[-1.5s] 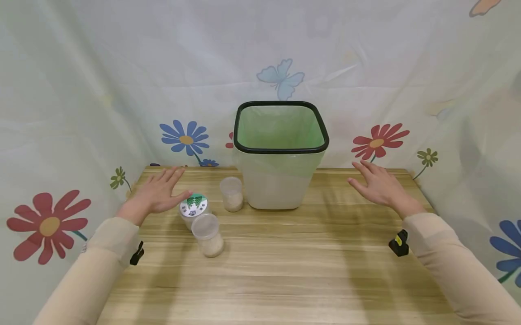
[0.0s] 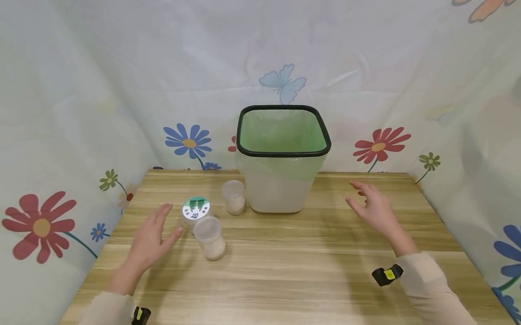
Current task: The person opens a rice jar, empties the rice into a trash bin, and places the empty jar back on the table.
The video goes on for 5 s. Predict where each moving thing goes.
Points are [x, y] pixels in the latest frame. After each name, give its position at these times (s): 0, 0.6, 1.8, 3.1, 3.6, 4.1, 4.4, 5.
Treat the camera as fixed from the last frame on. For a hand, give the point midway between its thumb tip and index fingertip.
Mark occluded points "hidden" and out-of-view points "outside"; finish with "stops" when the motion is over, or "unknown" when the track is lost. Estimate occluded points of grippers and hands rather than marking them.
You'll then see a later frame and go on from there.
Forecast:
clear plastic rice jar: [212, 242] [212, 242] [211, 240] [229, 230] [243, 222] [253, 217] [259, 218] [263, 219]
translucent round jar lid: [208, 228] [208, 228] [208, 228] [234, 219] [251, 214] [263, 210] [271, 212] [279, 214]
left hand: [184, 215] [193, 231] [220, 242] [234, 230] [243, 223] [251, 218] [256, 219] [262, 219]
right hand: [349, 191] [341, 196] [320, 207] [305, 207] [297, 207] [286, 210] [278, 209] [277, 211]

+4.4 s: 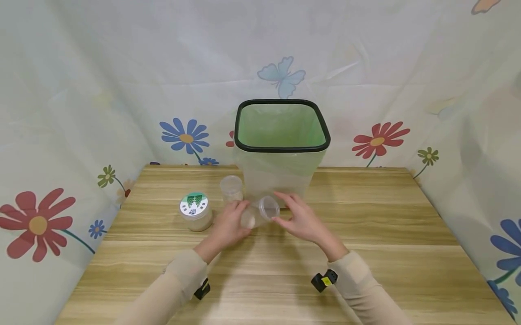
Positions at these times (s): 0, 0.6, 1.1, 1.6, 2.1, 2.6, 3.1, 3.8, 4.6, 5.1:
clear plastic rice jar: [257, 214] [262, 215] [264, 214] [267, 212] [268, 209] stops
translucent round jar lid: [269, 208] [277, 210] [282, 209] [285, 206] [287, 202] stops
left hand: [255, 215] [261, 216] [264, 213] [268, 211] stops
right hand: [277, 205] [276, 207] [280, 205] [284, 204] [285, 200] [286, 201] [286, 201] [284, 205] [287, 198] [287, 201]

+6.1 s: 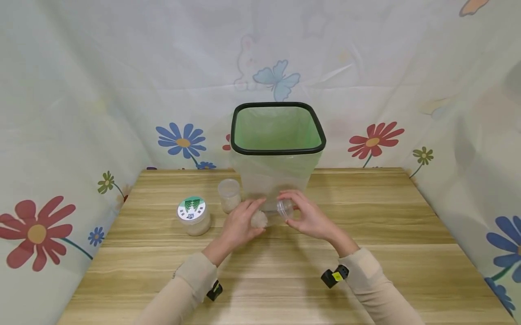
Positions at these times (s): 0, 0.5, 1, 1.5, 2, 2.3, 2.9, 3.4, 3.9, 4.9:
right hand: [285, 208] [289, 197] [286, 200] [285, 202] [284, 205] [285, 204] [289, 200] [287, 202] [287, 204] [288, 200]

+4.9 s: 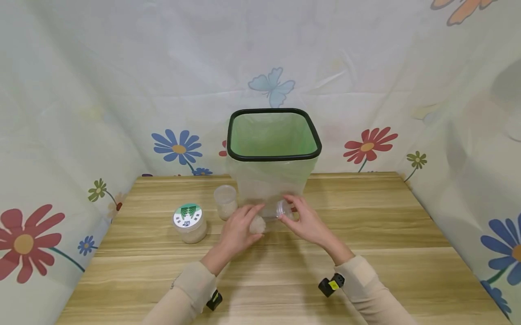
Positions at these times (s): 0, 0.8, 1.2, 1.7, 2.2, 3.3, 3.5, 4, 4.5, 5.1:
clear plastic rice jar: [266, 218] [263, 219] [263, 219] [265, 218] [265, 218] [256, 218] [256, 218] [251, 218] stops
translucent round jar lid: [284, 210] [280, 212] [281, 212] [282, 211] [284, 211] [293, 213] [295, 215] [304, 215] [309, 212] [310, 208]
left hand: [267, 218] [263, 218] [264, 218] [265, 218] [266, 218] [254, 217] [253, 217] [249, 217] stops
right hand: [284, 206] [280, 212] [281, 212] [283, 206] [284, 209] [290, 212] [293, 215] [302, 213] [309, 210] [311, 206]

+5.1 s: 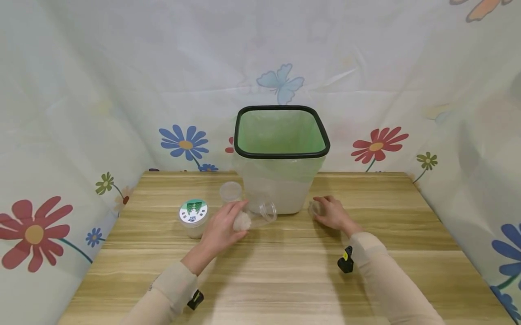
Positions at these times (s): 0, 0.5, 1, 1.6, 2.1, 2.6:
clear plastic rice jar: [254, 217] [252, 217] [250, 218] [234, 215] [218, 202] [205, 188]
right hand: [317, 205] [316, 207] [317, 206] [327, 189] [330, 171] [334, 151]

